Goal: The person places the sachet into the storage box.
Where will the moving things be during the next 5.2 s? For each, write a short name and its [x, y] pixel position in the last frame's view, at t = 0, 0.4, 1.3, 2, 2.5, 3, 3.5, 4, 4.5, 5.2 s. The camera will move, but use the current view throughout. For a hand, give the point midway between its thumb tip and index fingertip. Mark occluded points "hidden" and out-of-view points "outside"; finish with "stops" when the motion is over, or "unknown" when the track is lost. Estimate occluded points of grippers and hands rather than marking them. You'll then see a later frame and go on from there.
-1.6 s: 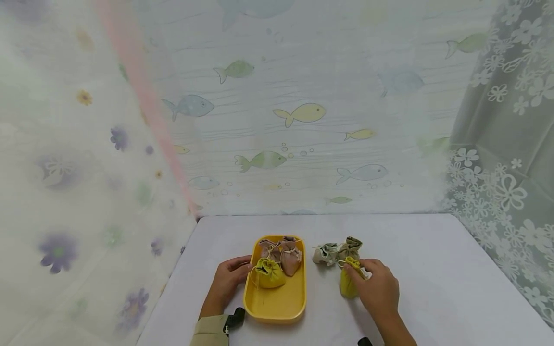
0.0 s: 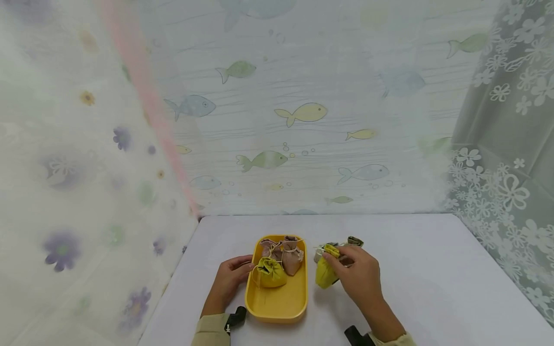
yellow drawstring sachet: [326, 268] [318, 267] [301, 267] [292, 273] [292, 276] stops
right hand: [325, 252] [315, 251] [297, 252] [287, 258] [289, 260] [289, 263] [290, 260] [309, 246] [318, 245] [323, 242]

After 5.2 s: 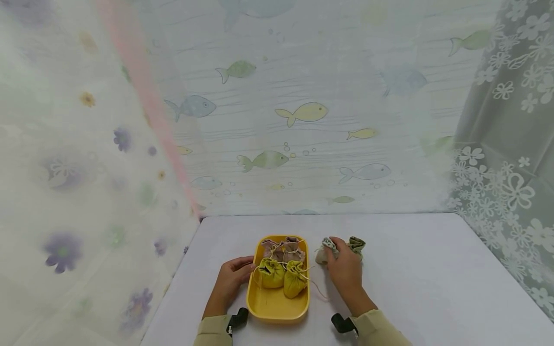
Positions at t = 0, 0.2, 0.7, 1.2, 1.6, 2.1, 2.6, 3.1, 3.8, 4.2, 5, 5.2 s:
pale blue-white drawstring sachet: [325, 252] [324, 255] [324, 257] [321, 258] [318, 260] [305, 267] [288, 275] [279, 285] [268, 294] stops
right hand: [324, 242] [323, 242] [322, 242] [320, 243] [316, 244] [304, 250] [290, 258] [274, 268] [262, 282] [260, 286] [284, 270] [302, 258]

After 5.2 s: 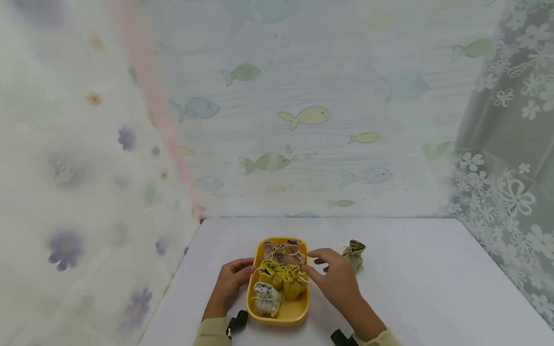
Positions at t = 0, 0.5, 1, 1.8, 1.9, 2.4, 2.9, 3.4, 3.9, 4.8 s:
olive green drawstring sachet: [353, 257] [353, 257] [353, 257] [356, 254] [357, 253] [358, 251] [349, 258] [327, 264] [309, 273] [291, 296]
right hand: [302, 260] [341, 244] [356, 247] [352, 248] [352, 247] [350, 250] [340, 249] [325, 251] [309, 260] [287, 285]

